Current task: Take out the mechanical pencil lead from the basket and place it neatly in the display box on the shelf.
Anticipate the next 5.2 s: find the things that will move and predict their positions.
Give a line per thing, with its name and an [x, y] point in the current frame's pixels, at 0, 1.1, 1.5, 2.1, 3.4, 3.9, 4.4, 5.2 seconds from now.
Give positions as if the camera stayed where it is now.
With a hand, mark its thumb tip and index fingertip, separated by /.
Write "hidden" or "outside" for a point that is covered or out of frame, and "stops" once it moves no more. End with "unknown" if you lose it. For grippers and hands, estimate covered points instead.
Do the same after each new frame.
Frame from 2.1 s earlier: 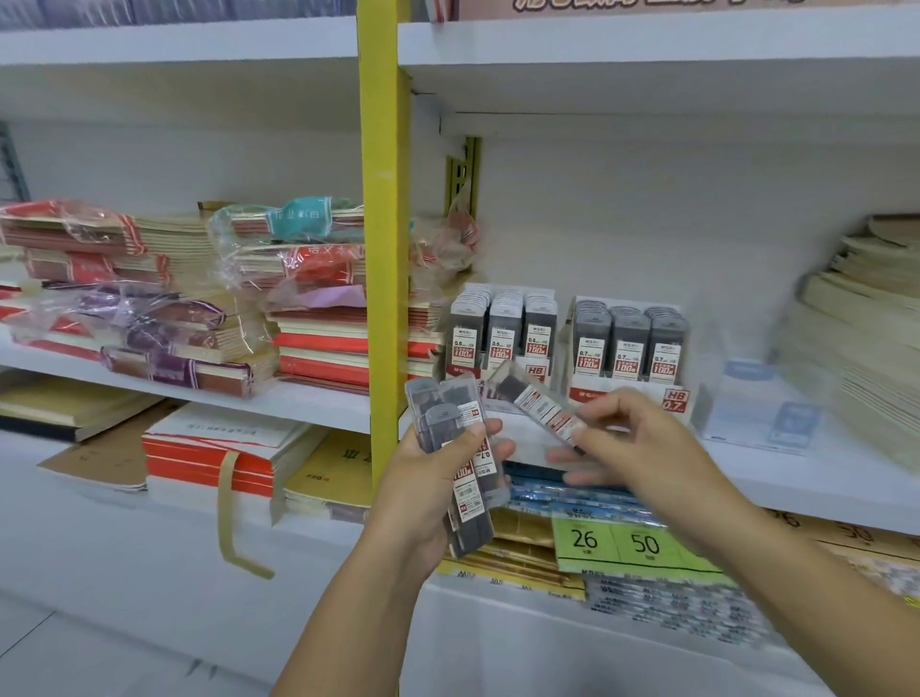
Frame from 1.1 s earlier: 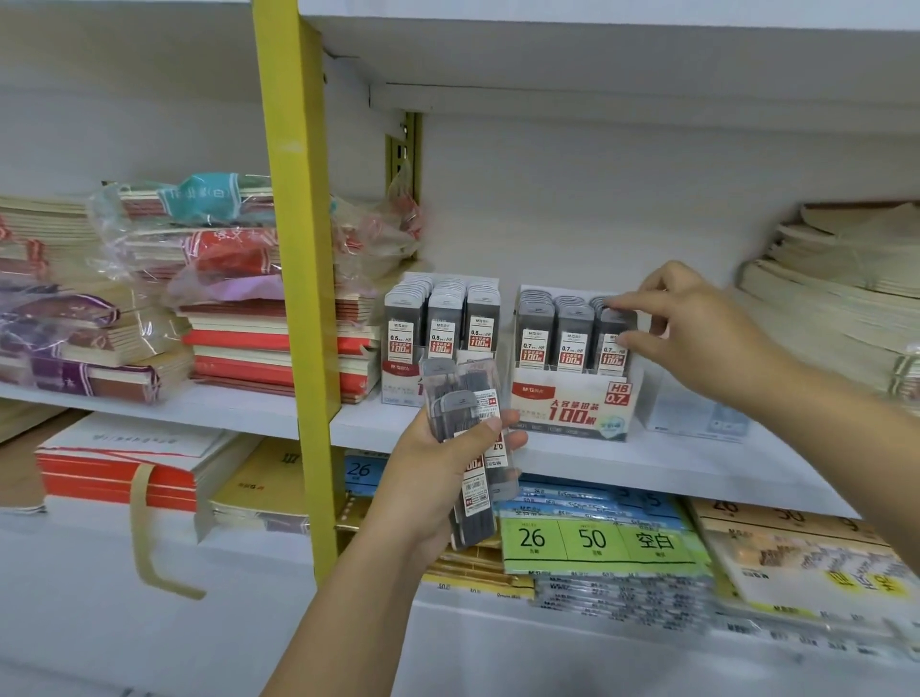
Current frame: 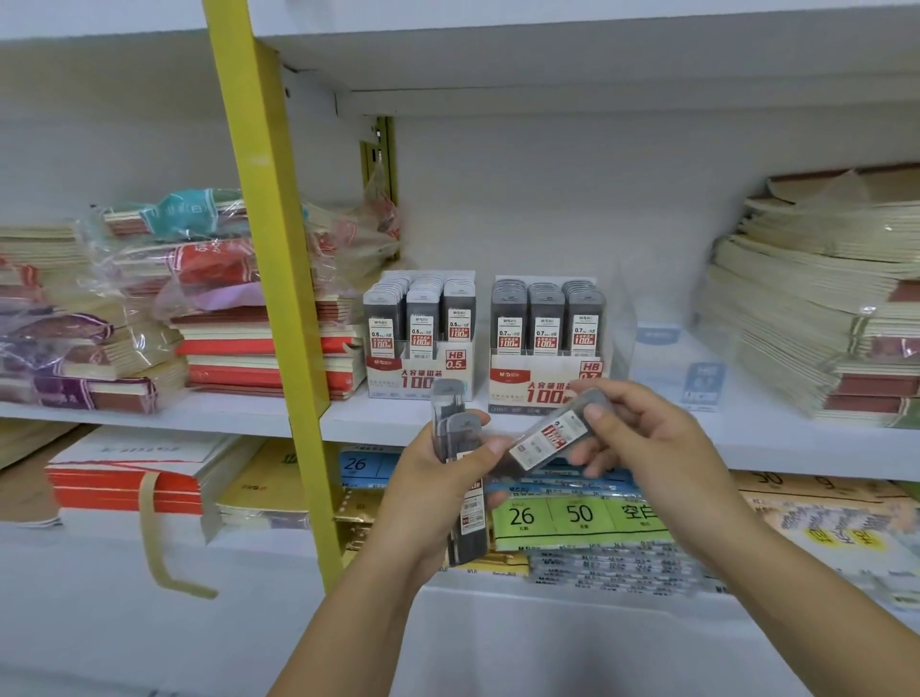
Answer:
bunch of pencil lead cases: [460, 474] [472, 469] [501, 488] [467, 470] [436, 450] hidden hidden hidden
0.7 pencil lead case: [551, 437] [578, 330] stops
0.7 pencil lead case: hidden [479, 487] [509, 506] [507, 469] [506, 344] [506, 344] [506, 344] hidden
0.7 pencil lead case: hidden hidden hidden hidden [440, 463] [506, 437] [525, 298] [497, 339]
0.7 pencil lead case: hidden hidden hidden hidden [424, 415] [454, 442] [450, 434] [466, 399]
left hand: [500, 439]/[485, 417] [516, 448]/[507, 438] [546, 483]/[551, 458] [493, 439]/[517, 433] [466, 414]/[476, 411] [494, 444]/[499, 427] [459, 422]/[471, 417] [459, 412]/[486, 397]
right hand: [585, 409]/[567, 385] [562, 378]/[549, 366] [514, 442]/[512, 436] [532, 409]/[529, 410] [523, 352]/[505, 336] [532, 387]/[520, 383] [547, 272]/[546, 246] [513, 351]/[493, 335]

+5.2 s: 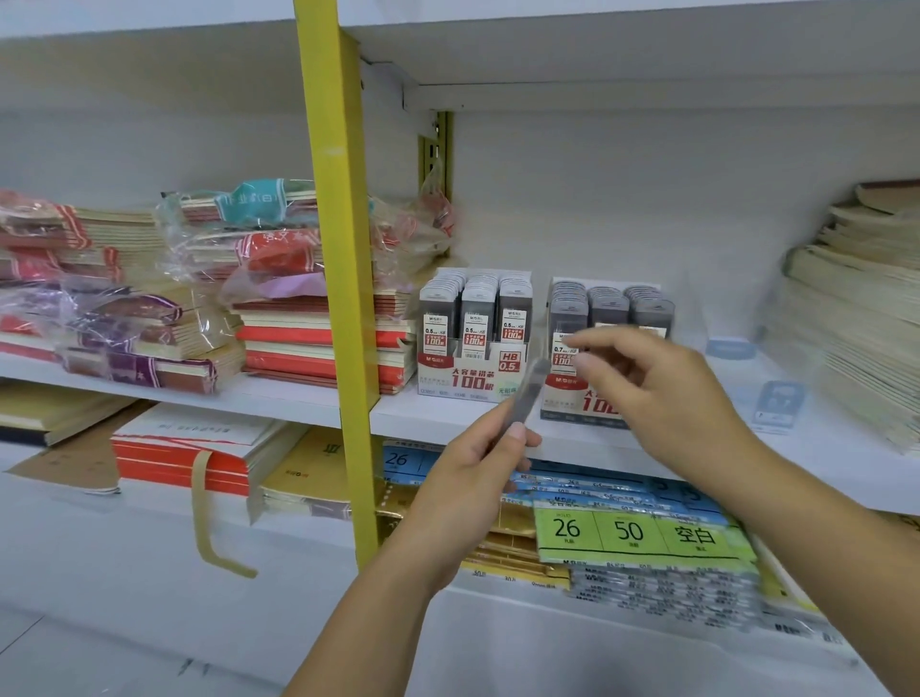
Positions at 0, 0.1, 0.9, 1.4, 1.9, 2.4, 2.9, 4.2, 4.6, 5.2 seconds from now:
0.7 pencil lead case: [522, 402] [534, 419] [580, 320] [569, 349] stops
left hand: [515, 415]/[543, 402] [537, 420]/[546, 373] [585, 439]/[544, 359] [555, 438]/[545, 374] outside outside outside outside outside outside
right hand: [577, 356]/[557, 338] [556, 382]/[541, 355] [596, 287]/[589, 245] [601, 325]/[593, 285] outside outside outside outside outside outside

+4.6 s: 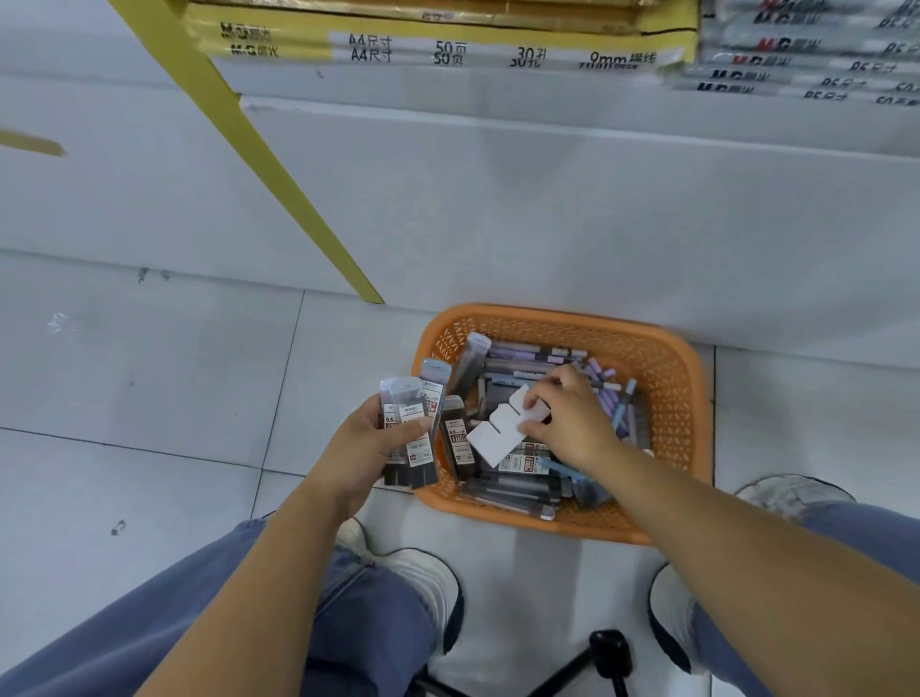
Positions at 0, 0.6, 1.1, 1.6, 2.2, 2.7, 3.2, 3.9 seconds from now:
white slotted cardboard divider: [507, 425] [580, 382] [606, 383] stops
bunch of pencil lead cases: [411, 428] [412, 437] [400, 442] [419, 448] [488, 393] [555, 344] hidden hidden
stack of pencil lead cases: [523, 457] [523, 457] [512, 443] [516, 431] [565, 419] [738, 380] hidden hidden
left hand: [425, 419]/[426, 398] [427, 422]/[425, 401] [415, 425]/[414, 405] [435, 434]/[437, 417] [512, 384]/[509, 360] [739, 422]/[655, 252] unknown
right hand: [520, 424]/[524, 399] [597, 387]/[602, 386] [521, 449]/[527, 412] [517, 453]/[524, 425] [572, 454]/[555, 400] [742, 441]/[777, 269] unknown

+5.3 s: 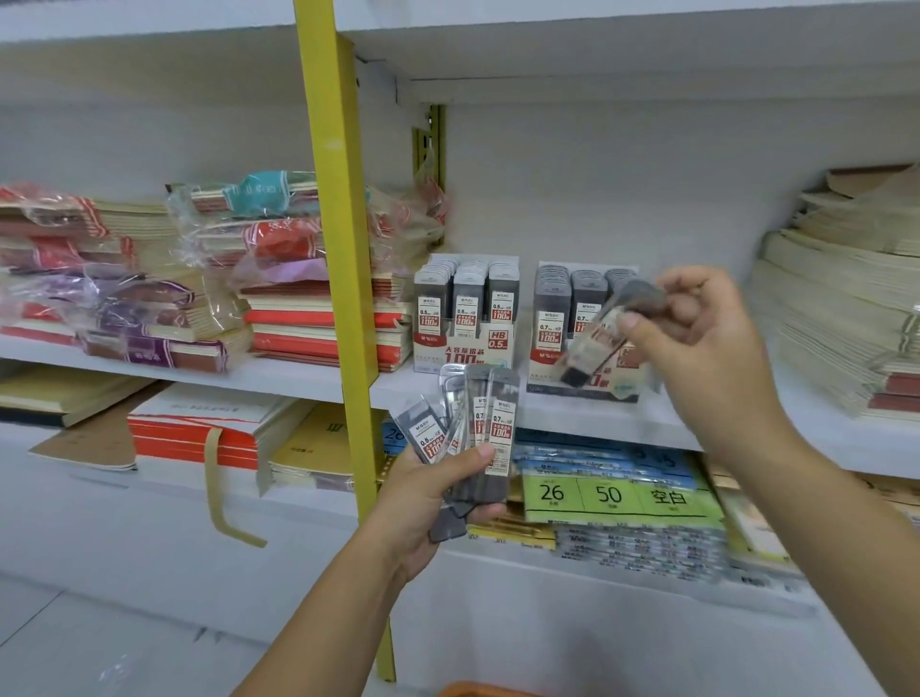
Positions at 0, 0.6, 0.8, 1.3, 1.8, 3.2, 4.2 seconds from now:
bunch of pencil lead cases: [467, 448] [466, 424] [469, 424] [482, 408] [485, 390] stops
0.7 pencil lead case: [607, 335] [551, 324] [549, 328] [546, 315] stops
0.7 pencil lead case: hidden [502, 408] [507, 408] [553, 391] [607, 295] hidden hidden
0.7 pencil lead case: hidden hidden hidden [512, 393] [514, 378] [568, 358] [587, 328]
0.5 pencil lead case: [430, 446] [429, 420] [433, 419] [452, 401] [455, 386] [462, 390] [454, 386]
left hand: [494, 459]/[486, 429] [496, 432]/[484, 401] [499, 433]/[489, 403] [519, 417]/[515, 388] [519, 397]/[508, 370] [524, 392]/[525, 373] [519, 388]/[516, 369]
right hand: [619, 319]/[646, 290] [552, 314]/[561, 279] [560, 310]/[560, 269] [539, 373]/[556, 325] [586, 290]/[601, 235] [572, 323]/[595, 298] [575, 311]/[578, 291]

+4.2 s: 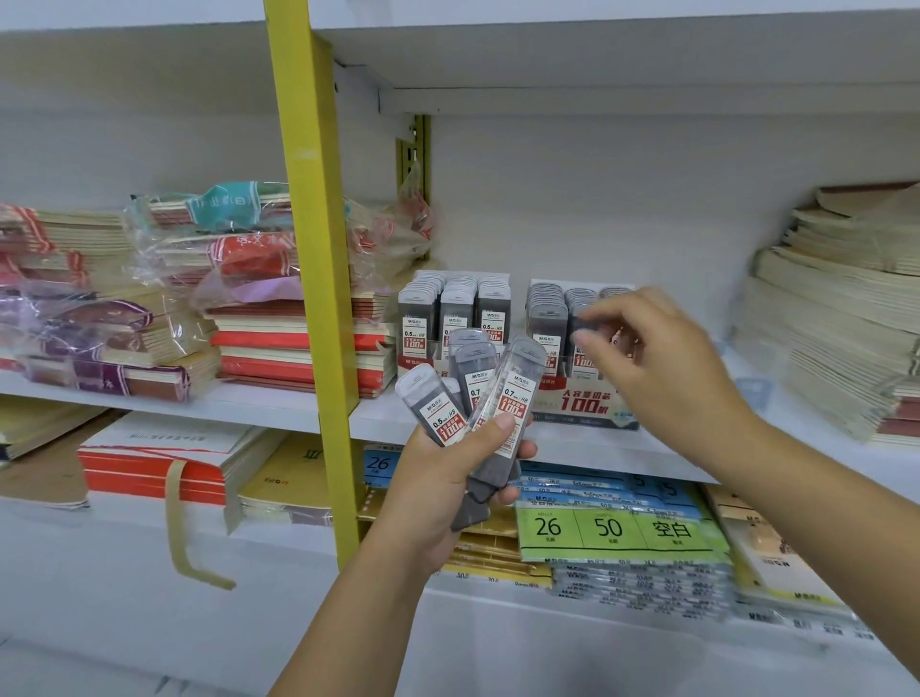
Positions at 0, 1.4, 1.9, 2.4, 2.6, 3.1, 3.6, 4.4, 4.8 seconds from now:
bunch of pencil lead cases: [474, 424] [476, 424] [468, 432] [465, 430] [466, 428] [499, 437] [497, 429] [505, 431] [520, 436]
0.7 pencil lead case: [509, 408] [512, 407] [566, 375] [606, 302] [591, 337] [605, 349] stops
0.7 pencil lead case: hidden [483, 391] [491, 413] [486, 412] [489, 412] [532, 421] [673, 283] [629, 343] [641, 331]
0.7 pencil lead case: hidden hidden hidden hidden hidden hidden [513, 377] [534, 384] [555, 389]
0.5 pencil lead case: [443, 417] [436, 420] [443, 429] [438, 424] [440, 423] [482, 429] [497, 423] [507, 424] [522, 432]
left hand: [515, 420]/[510, 396] [499, 413]/[502, 389] [499, 419]/[500, 394] [488, 416]/[485, 387] [492, 416]/[489, 388] [538, 426]/[543, 396] [537, 412]/[542, 397] [542, 420]/[549, 416] [560, 423]/[576, 423]
right hand: [574, 333]/[575, 311] [601, 331]/[601, 293] [568, 356]/[596, 315] [602, 293]/[617, 229] [590, 332]/[593, 275] [533, 397]/[538, 374] [674, 263]/[718, 203] [631, 323]/[638, 294] [597, 377]/[585, 339]

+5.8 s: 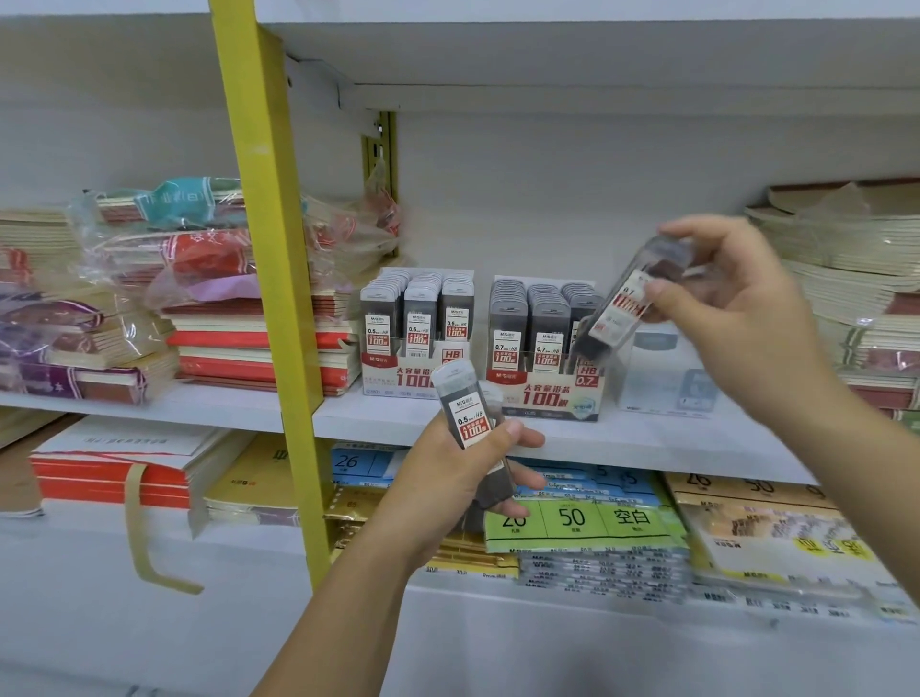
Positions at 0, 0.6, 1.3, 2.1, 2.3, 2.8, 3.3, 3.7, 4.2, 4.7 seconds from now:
0.7 pencil lead case: [630, 299] [589, 341] hidden hidden hidden hidden hidden hidden hidden hidden
0.5 pencil lead case: [471, 427] [485, 428] [557, 362] [588, 345] [581, 339] stops
0.5 pencil lead case: hidden hidden [485, 456] [488, 435] [496, 435] [538, 415] [570, 407] [516, 264] [414, 312] [412, 328]
left hand: [520, 416]/[519, 409] [519, 413]/[517, 439] [509, 412]/[520, 406] [503, 413]/[517, 390] [509, 411]/[524, 388] [535, 429]/[542, 412] [533, 427]/[543, 406] [452, 408]/[443, 353] [423, 414]/[409, 354] [461, 413]/[455, 349]
right hand: [641, 284]/[658, 229] [595, 325]/[589, 281] [575, 328]/[576, 307] [592, 325]/[587, 285] [594, 325]/[595, 273] [554, 363]/[546, 340] [579, 387]/[588, 349] [533, 245]/[543, 197] [413, 290]/[414, 257] [546, 262]/[529, 258]

